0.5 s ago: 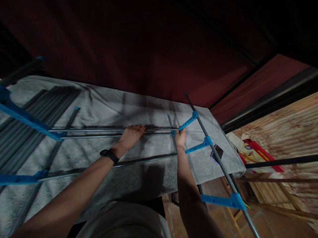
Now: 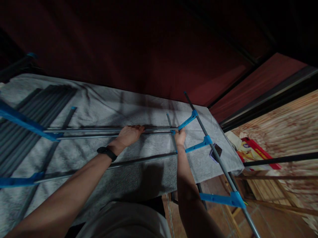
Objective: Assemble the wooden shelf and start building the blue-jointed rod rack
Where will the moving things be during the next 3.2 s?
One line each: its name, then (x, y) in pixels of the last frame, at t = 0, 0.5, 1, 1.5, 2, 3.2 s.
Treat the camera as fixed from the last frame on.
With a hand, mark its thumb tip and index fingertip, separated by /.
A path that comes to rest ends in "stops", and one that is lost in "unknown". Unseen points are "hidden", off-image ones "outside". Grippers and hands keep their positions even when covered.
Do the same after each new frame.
silver metal rod: (115, 130) (115, 129) (114, 129) (115, 129) (123, 131) (127, 134)
blue-jointed rod rack frame: (119, 165) (119, 165) (118, 165) (119, 165) (119, 166) (128, 166)
left hand: (144, 131)/(143, 131) (143, 131)/(143, 130) (143, 131)/(143, 130) (143, 132)/(143, 131) (114, 138)/(115, 136) (50, 138)/(52, 134)
right hand: (177, 130)/(178, 129) (177, 130)/(178, 128) (177, 131)/(178, 128) (177, 131)/(178, 129) (176, 136)/(178, 133) (45, 137)/(52, 138)

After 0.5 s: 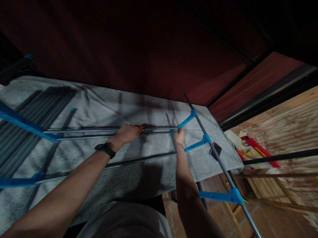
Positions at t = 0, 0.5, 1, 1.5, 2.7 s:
silver metal rod: (114, 130) (114, 130) (115, 129) (122, 132) (126, 134)
blue-jointed rod rack frame: (118, 165) (118, 165) (119, 164) (119, 166) (128, 165)
left hand: (142, 131)/(142, 130) (143, 131)/(142, 130) (142, 132)/(142, 131) (113, 138)/(115, 137) (50, 139)/(52, 135)
right hand: (176, 130)/(177, 128) (176, 130)/(177, 127) (176, 130)/(177, 128) (175, 135)/(178, 132) (45, 138)/(52, 139)

